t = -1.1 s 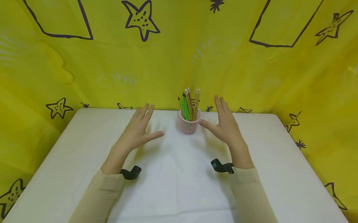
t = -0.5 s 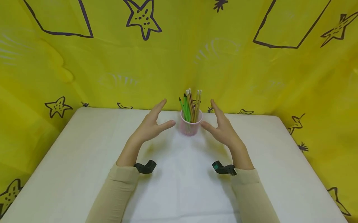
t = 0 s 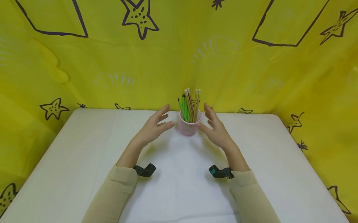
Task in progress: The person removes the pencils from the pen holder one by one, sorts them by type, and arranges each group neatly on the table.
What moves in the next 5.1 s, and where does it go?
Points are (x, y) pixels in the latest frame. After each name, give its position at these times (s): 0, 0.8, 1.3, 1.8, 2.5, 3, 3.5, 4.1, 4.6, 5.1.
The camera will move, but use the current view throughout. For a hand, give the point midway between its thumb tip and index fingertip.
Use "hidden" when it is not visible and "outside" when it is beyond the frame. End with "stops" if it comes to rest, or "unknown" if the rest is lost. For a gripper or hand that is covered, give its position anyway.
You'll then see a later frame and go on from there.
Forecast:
pink pen holder with pencils: (189, 124) (189, 124) (188, 126) (185, 129) (182, 132) (178, 134) (175, 136) (173, 139) (173, 144) (174, 148)
left hand: (176, 114) (183, 121) (184, 123) (180, 122) (178, 125) (175, 127) (173, 131) (172, 133) (171, 138) (172, 142)
right hand: (205, 113) (200, 118) (199, 119) (196, 121) (193, 125) (188, 128) (187, 130) (187, 132) (187, 136) (187, 137)

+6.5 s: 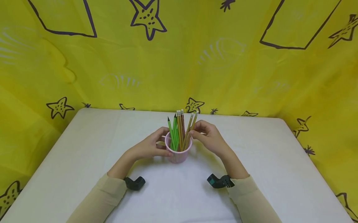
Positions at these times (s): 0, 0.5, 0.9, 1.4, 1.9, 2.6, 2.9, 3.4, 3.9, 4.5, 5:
gold pencil with white eraser: (191, 131) (194, 129) (197, 127) (201, 124) (206, 121) (219, 119) (216, 122) (213, 126) (212, 127) (209, 131) (207, 134)
right hand: (195, 133) (199, 129) (201, 128) (205, 124) (212, 120) (222, 118) (221, 118) (218, 119) (216, 121) (213, 124) (211, 126)

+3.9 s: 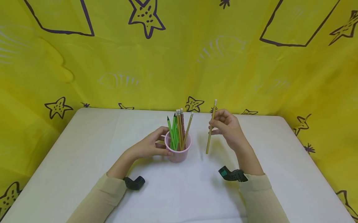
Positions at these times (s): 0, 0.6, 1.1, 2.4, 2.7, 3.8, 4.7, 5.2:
gold pencil with white eraser: (211, 126) (209, 130) (207, 133) (204, 139) (203, 140) (204, 144) stops
right hand: (216, 120) (213, 123) (211, 125) (206, 130) (206, 131) (207, 133) stops

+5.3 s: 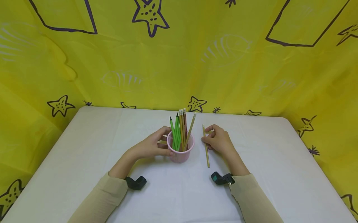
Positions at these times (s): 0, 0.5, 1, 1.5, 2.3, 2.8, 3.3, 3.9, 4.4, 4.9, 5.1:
gold pencil with white eraser: (190, 131) (190, 131) (190, 131) (190, 131) (190, 131) (192, 132) (194, 132) (195, 131) (198, 129) (200, 127) (200, 127)
right hand: (208, 136) (209, 133) (202, 130) (200, 127) (196, 129) (197, 131) (199, 131) (201, 128) (204, 126) (206, 125) (206, 124)

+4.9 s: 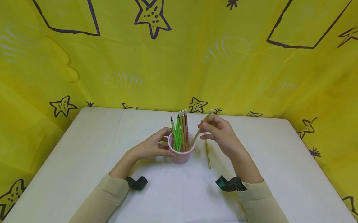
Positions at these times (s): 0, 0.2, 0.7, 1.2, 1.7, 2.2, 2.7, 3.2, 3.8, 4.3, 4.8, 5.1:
gold pencil with white eraser: (201, 128) (201, 128) (204, 127) (206, 126) (209, 126) (211, 125) (214, 124) (217, 124) (218, 125) (217, 128) (215, 132) (215, 133)
right hand: (207, 126) (207, 125) (211, 122) (215, 121) (218, 118) (222, 116) (225, 114) (228, 114) (228, 114) (224, 118) (220, 120) (220, 120)

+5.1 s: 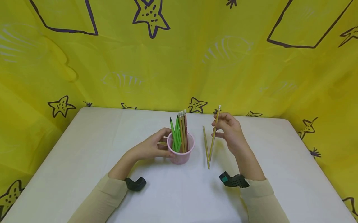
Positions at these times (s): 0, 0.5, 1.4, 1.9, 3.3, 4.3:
gold pencil with white eraser: (215, 133) (215, 135) (216, 140) (216, 144) (209, 148) (209, 152)
right hand: (219, 121) (219, 121) (219, 126) (219, 129) (214, 133) (194, 127)

